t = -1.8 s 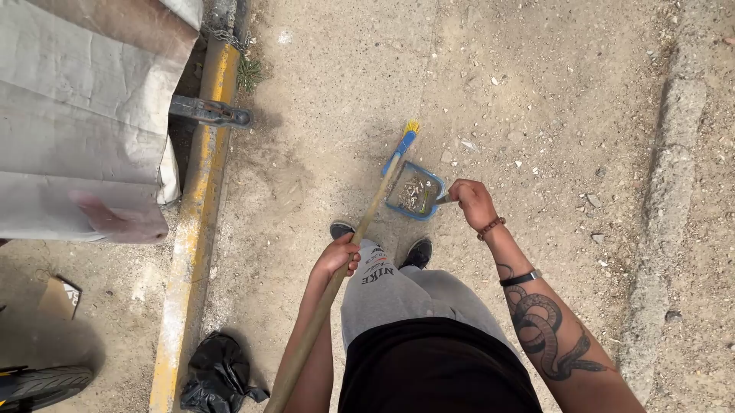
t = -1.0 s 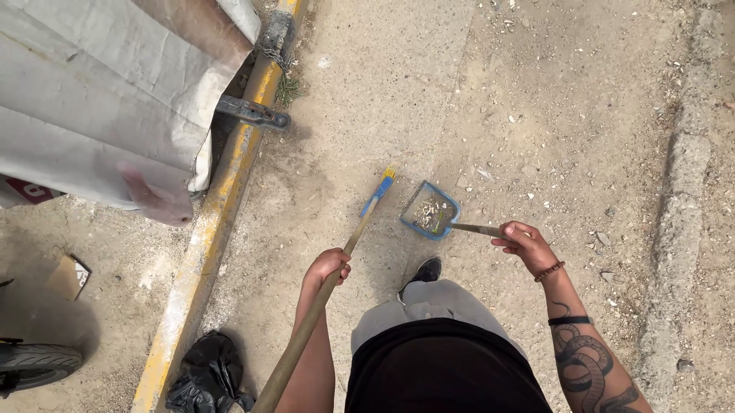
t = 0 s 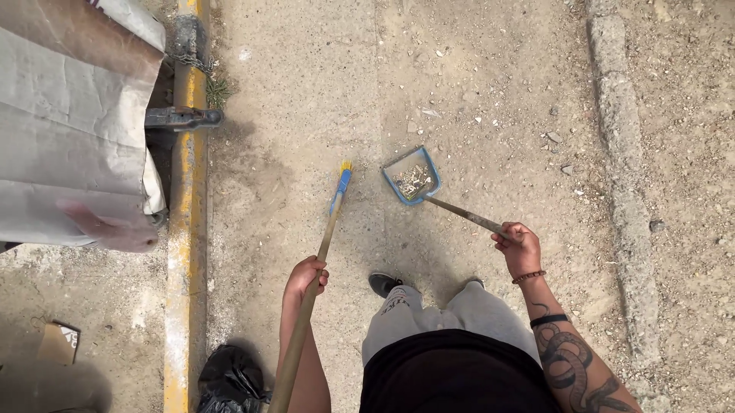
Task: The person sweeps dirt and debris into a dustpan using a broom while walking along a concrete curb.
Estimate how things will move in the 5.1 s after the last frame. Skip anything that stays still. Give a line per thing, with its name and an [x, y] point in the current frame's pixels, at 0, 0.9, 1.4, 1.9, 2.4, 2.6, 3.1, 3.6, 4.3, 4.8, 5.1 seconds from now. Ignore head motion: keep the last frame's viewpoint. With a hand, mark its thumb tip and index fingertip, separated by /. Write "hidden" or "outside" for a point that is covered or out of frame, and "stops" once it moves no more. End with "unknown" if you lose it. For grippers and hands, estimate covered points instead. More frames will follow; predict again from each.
broom with blue head, yellow bristles and wooden handle: [324, 247] [454, 234] [447, 159] [448, 98] [474, 63] [488, 58] [528, 19] [498, 34] outside outside outside
blue dustpan with long wooden handle: [417, 182] [537, 192] [570, 96] outside outside outside outside outside outside outside outside
left hand: [325, 265]/[323, 261] [455, 248]/[449, 241] [451, 169]/[447, 167] [455, 107]/[448, 108] [486, 68]/[469, 73] [499, 61]/[488, 66] [539, 28]/[518, 39] [512, 40]/[488, 52] [517, 7]/[493, 23] outside outside
right hand: [514, 237]/[512, 237] [637, 260]/[641, 260] [655, 152]/[660, 153] [659, 1]/[660, 5] outside outside outside outside outside outside outside

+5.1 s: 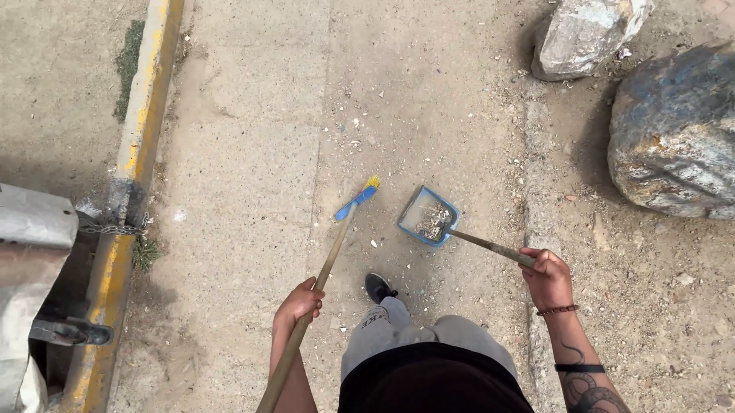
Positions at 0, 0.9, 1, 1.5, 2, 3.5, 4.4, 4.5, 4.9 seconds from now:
broom with blue head, yellow bristles and wooden handle: [328, 262] [444, 89] [454, 76] [473, 15] outside outside outside outside outside
blue dustpan with long wooden handle: [434, 221] [545, 57] [551, 45] outside outside outside outside outside outside
left hand: [322, 295]/[316, 282] [446, 109]/[442, 110] [454, 97]/[451, 99] [470, 32]/[469, 36] [495, 2]/[494, 8] outside outside outside outside
right hand: [536, 268]/[540, 269] [640, 79]/[644, 80] [646, 63]/[650, 65] outside outside outside outside outside outside

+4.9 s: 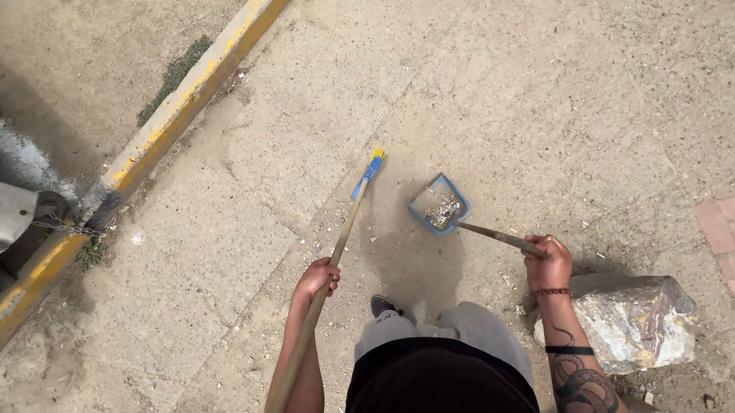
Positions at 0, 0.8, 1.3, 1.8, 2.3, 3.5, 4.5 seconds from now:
broom with blue head, yellow bristles and wooden handle: [340, 245] [287, 109] [225, 56] [191, 0] outside outside outside
blue dustpan with long wooden handle: [444, 210] outside outside outside outside outside outside
left hand: [338, 271]/[340, 263] [297, 121]/[296, 121] [234, 64]/[235, 67] [200, 1]/[203, 8] outside outside outside
right hand: [538, 247]/[543, 254] outside outside outside outside outside outside

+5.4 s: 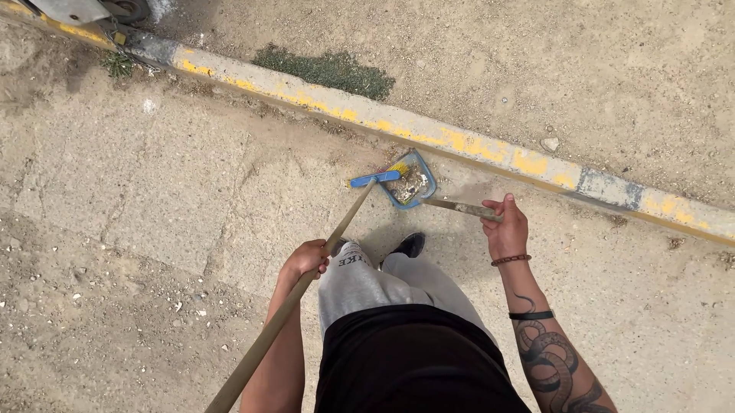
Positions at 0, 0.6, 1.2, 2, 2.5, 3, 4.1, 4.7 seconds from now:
broom with blue head, yellow bristles and wooden handle: [333, 239] [313, 285] [306, 311] [318, 307] [288, 301] [284, 305] [495, 298] [614, 275]
blue dustpan with long wooden handle: [412, 185] [386, 232] [385, 255] [396, 257] [388, 266] [388, 272] [684, 365] outside
left hand: [328, 250]/[332, 253] [307, 298]/[309, 289] [298, 331]/[303, 326] [312, 323]/[312, 311] [280, 325]/[280, 313] [280, 319]/[280, 317] [483, 327]/[473, 313] [595, 302]/[590, 295]
right hand: [510, 195]/[498, 214] [409, 254]/[418, 256] [408, 261]/[412, 264] [424, 263]/[428, 265] [430, 279]/[432, 278] [475, 327]/[478, 324] outside outside

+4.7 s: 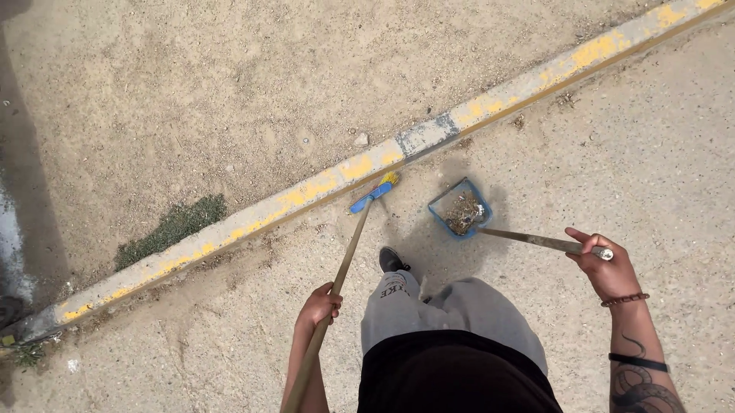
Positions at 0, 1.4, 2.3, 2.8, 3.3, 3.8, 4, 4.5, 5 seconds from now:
broom with blue head, yellow bristles and wooden handle: [345, 265] [530, 239] [543, 240] [557, 230] [572, 260] [564, 290] [587, 290] [676, 251] outside
blue dustpan with long wooden handle: [465, 213] [634, 174] [651, 181] [666, 184] [681, 208] [691, 232] [707, 235] outside outside
left hand: [339, 301]/[342, 293] [539, 258]/[527, 253] [549, 260]/[544, 255] [570, 276]/[548, 263] [576, 310]/[572, 306] [562, 314]/[563, 312] [583, 313]/[587, 314] [675, 277]/[677, 283] outside
right hand: [578, 258]/[585, 258] [701, 175]/[695, 174] [718, 175]/[710, 175] outside/[730, 177] outside outside outside outside outside

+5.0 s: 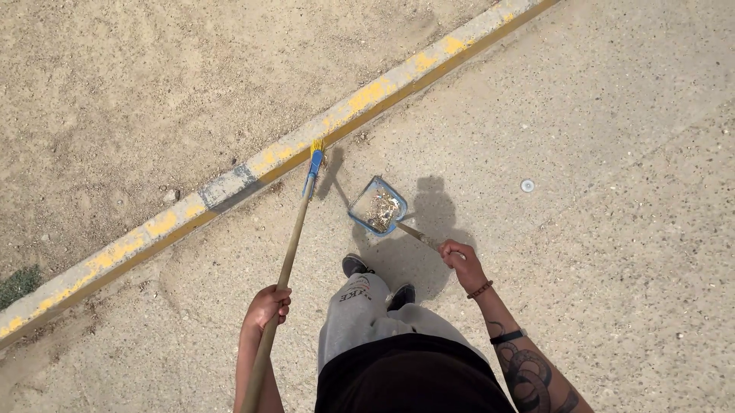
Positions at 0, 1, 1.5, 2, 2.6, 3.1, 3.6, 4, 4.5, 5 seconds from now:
broom with blue head, yellow bristles and wooden handle: [292, 249] [277, 135] [250, 112] [142, 159] [12, 192] outside outside outside outside outside
blue dustpan with long wooden handle: [384, 211] [372, 70] [308, 17] [184, 40] [42, 78] outside outside outside outside outside
left hand: [290, 292]/[287, 294] [276, 171]/[270, 173] [265, 138]/[262, 141] [163, 182]/[161, 185] [30, 211]/[30, 215] outside outside outside [3, 197]/[7, 196] outside/[9, 189]
right hand: [445, 258]/[453, 264] [488, 89]/[488, 92] outside outside [138, 24]/[137, 29] [1, 42]/[11, 44] outside outside outside outside

